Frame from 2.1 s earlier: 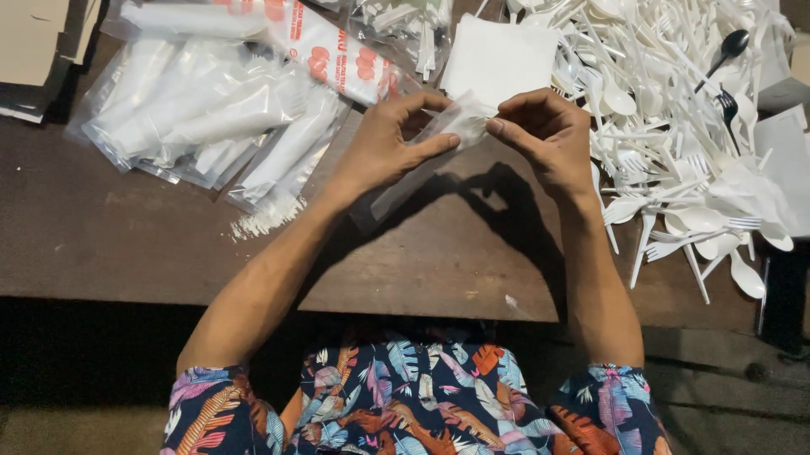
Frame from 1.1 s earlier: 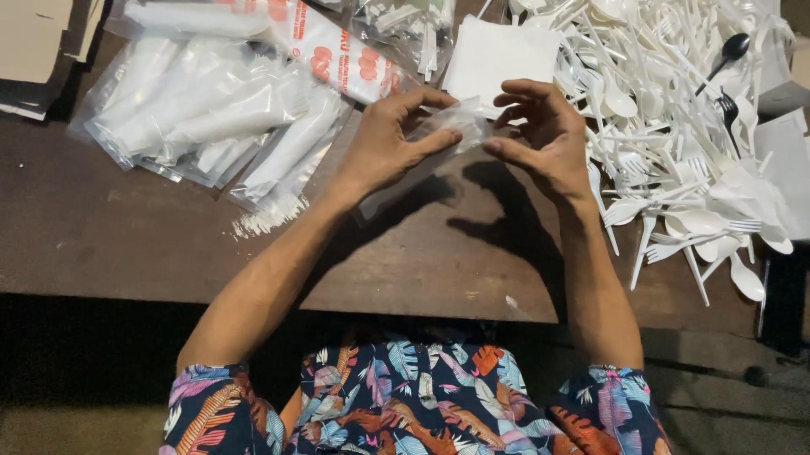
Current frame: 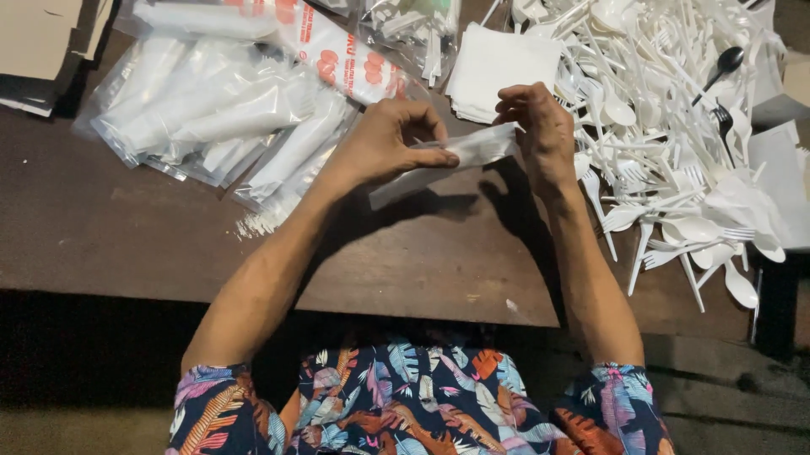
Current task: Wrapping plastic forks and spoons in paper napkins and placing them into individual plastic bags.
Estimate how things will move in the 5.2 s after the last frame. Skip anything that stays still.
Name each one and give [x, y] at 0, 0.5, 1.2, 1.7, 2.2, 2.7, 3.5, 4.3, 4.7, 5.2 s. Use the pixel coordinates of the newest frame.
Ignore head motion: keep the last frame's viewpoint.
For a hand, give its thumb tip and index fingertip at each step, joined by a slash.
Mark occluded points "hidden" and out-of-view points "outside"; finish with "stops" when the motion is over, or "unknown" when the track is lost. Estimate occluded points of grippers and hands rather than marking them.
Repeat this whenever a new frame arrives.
clear plastic bag with wrapped cutlery: [443, 166] [424, 141] [419, 140] [414, 142] [406, 135] [402, 136] [431, 161] [437, 166] stops
paper-wrapped toothpick: hidden hidden hidden hidden [443, 35] [476, 34] [502, 107] [475, 121] hidden hidden
left hand: [456, 162]/[444, 141] [436, 140]/[436, 113] [428, 130]/[428, 101] [422, 135]/[421, 110] [416, 128]/[414, 103] [419, 124]/[418, 101] [442, 150]/[443, 124] [455, 156]/[453, 136] [453, 139]/[449, 133] [453, 148]/[451, 142]
right hand: [541, 87]/[503, 95] [401, 94]/[420, 38] [433, 70]/[450, 73] [449, 66]/[452, 63] [451, 43]/[464, 31] [490, 19]/[501, 14] [546, 84]/[556, 79] [493, 112]/[506, 105] [496, 116]/[496, 117] [539, 106]/[481, 131]

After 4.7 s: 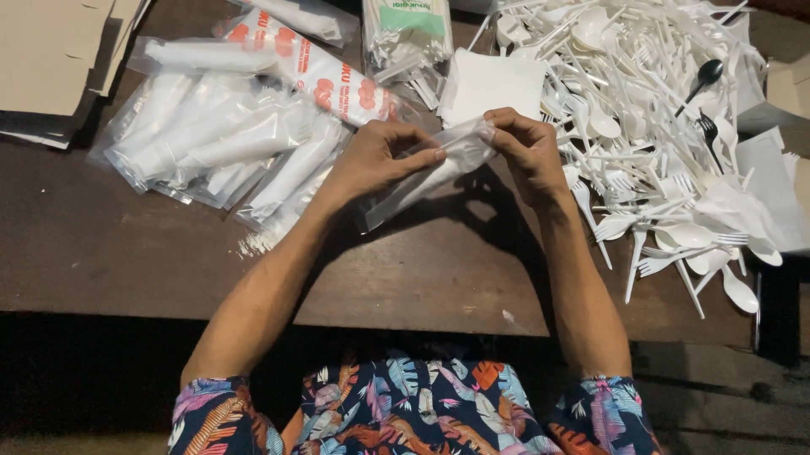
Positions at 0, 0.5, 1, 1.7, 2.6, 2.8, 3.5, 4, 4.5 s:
clear plastic bag with wrapped cutlery: [427, 177] [426, 179] [429, 186] [427, 181] [466, 144] [475, 142] [468, 157] [475, 137] [473, 144]
left hand: [438, 155]/[435, 150] [439, 163]/[437, 157] [447, 174]/[447, 162] [443, 165]/[443, 154] [455, 146]/[447, 131] [456, 146]/[448, 137] [454, 151]/[449, 130] [461, 203]/[469, 149] [457, 174]/[463, 149]
right hand: [480, 132]/[480, 132] [517, 121]/[466, 146] [448, 173]/[445, 153] [459, 154]/[456, 138] [480, 125]/[484, 113] [489, 129]/[490, 113] [487, 131]/[498, 117] [510, 119]/[526, 116] [503, 120]/[511, 118]

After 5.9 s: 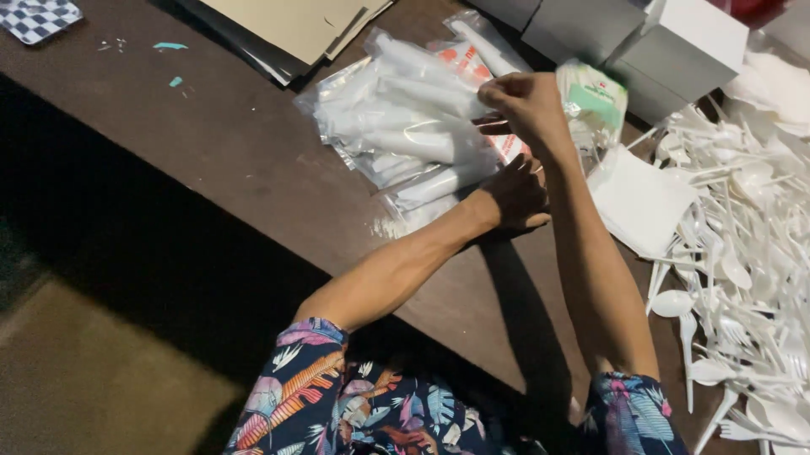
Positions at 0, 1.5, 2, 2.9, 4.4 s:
white paper napkin: hidden [714, 204] [720, 209] [709, 214] [803, 234]
left hand: [550, 218]/[544, 187] [602, 189]/[612, 195] [607, 198]/[611, 187] [648, 184]/[659, 172] [723, 179]/[726, 166]
right hand: [478, 93]/[478, 96] [650, 237]/[643, 228] [648, 236]/[648, 225] [633, 238]/[635, 231] [709, 226]/[705, 228]

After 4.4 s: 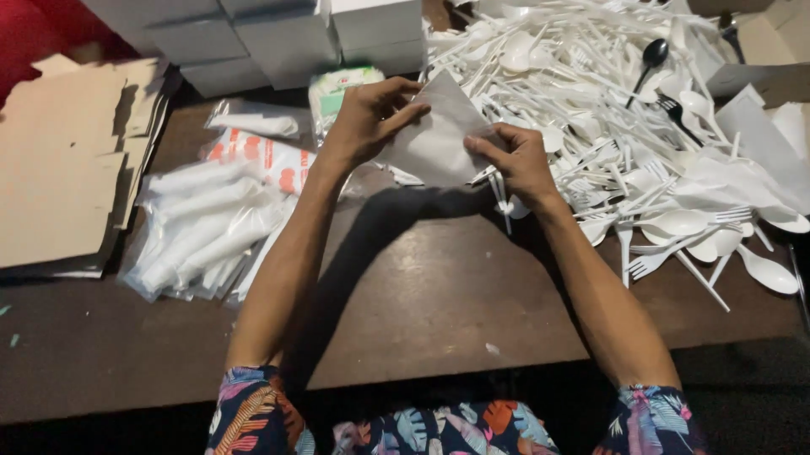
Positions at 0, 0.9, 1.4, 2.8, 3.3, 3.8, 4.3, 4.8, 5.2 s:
white paper napkin: [437, 136] [405, 249] [405, 256] stops
white plastic spoon: hidden hidden hidden [732, 96] [733, 108] [744, 118] [744, 107] [721, 80] [464, 134]
white plastic fork: hidden hidden hidden hidden hidden hidden [690, 78] [525, 135] [346, 184]
left hand: [426, 109]/[424, 96] [377, 240]/[380, 213] [384, 279]/[392, 225] [588, 140]/[598, 135] [626, 155]/[637, 145] [642, 136]/[649, 128] [679, 86]/[680, 68] [528, 124]/[524, 106] [328, 169]/[325, 172]
right hand: [467, 141]/[470, 143] [437, 233]/[443, 205] [428, 228]/[434, 222] [715, 97]/[725, 91] [717, 127]/[739, 82] [731, 117]/[745, 99] [738, 125]/[748, 82] [718, 99]/[755, 66] [477, 149]/[478, 118]

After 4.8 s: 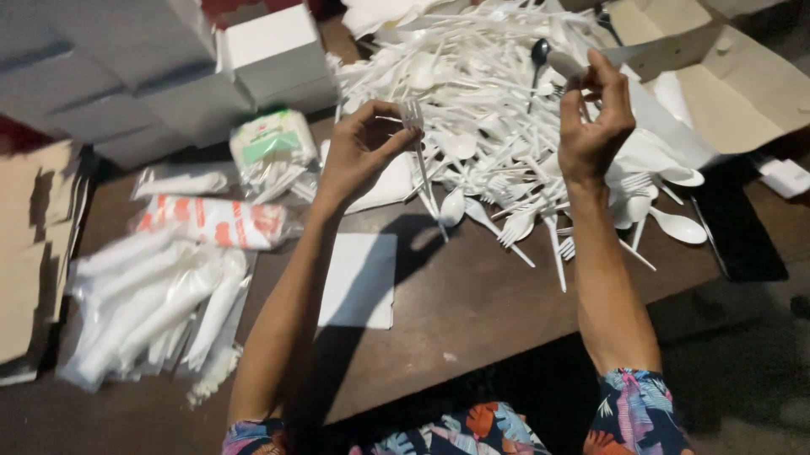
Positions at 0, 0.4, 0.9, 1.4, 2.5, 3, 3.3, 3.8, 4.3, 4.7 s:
white plastic spoon: [568, 68] [366, 154] [307, 257] [311, 302] stops
white plastic fork: [418, 145] [270, 222] [241, 236] [247, 233] [295, 250] [320, 294] [324, 291] [335, 285] stops
left hand: [417, 135]/[410, 120] [248, 212]/[247, 215] [215, 223]/[215, 225] [216, 225]/[208, 212] [266, 249]/[261, 254] [314, 267]/[306, 262] [314, 267]/[306, 261] [313, 265]/[305, 260] [314, 244]/[303, 232] [312, 243]/[300, 242]
right hand: [577, 84]/[594, 52] [383, 166]/[376, 137] [339, 254]/[315, 244] [343, 290]/[320, 293] [332, 237]/[321, 232] [336, 283]/[320, 283] [346, 284]/[323, 281] [358, 280]/[338, 275] stops

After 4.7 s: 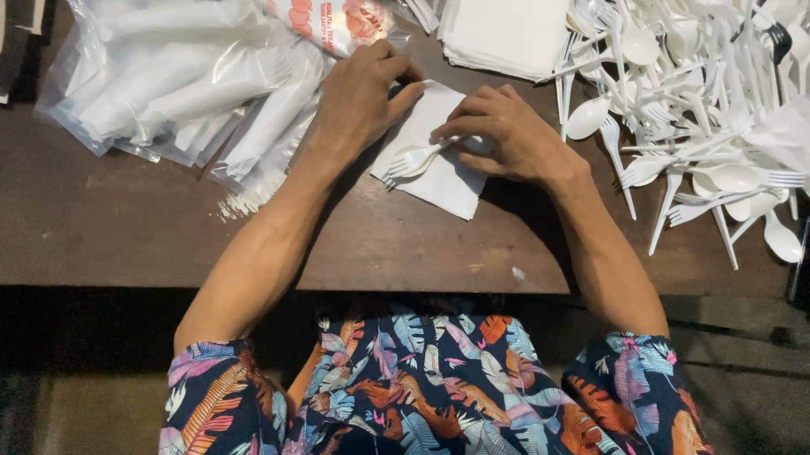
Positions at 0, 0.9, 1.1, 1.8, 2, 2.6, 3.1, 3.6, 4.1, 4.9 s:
white paper napkin: [433, 152] [450, 158] [453, 163] [461, 177] [459, 174] [451, 172] [438, 167] [445, 64] [441, 75] [464, 61]
white plastic fork: [429, 152] hidden hidden hidden hidden hidden hidden hidden hidden [498, 0]
left hand: [422, 88]/[410, 79] [452, 120]/[465, 84] [463, 135]/[476, 105] [467, 178]/[479, 160] [472, 194]/[473, 163] [453, 146]/[442, 135] [473, 149]/[454, 78] [440, 69]/[455, 88] [461, 83]/[450, 71] [441, 57]/[428, 75]
right hand: [457, 157]/[437, 138] [481, 135]/[472, 86] [481, 134]/[476, 104] [472, 138]/[464, 129] [473, 143]/[465, 131] [463, 153]/[459, 135] [464, 145]/[463, 123] [476, 92]/[482, 90] [463, 110]/[465, 96] [485, 96]/[489, 87]

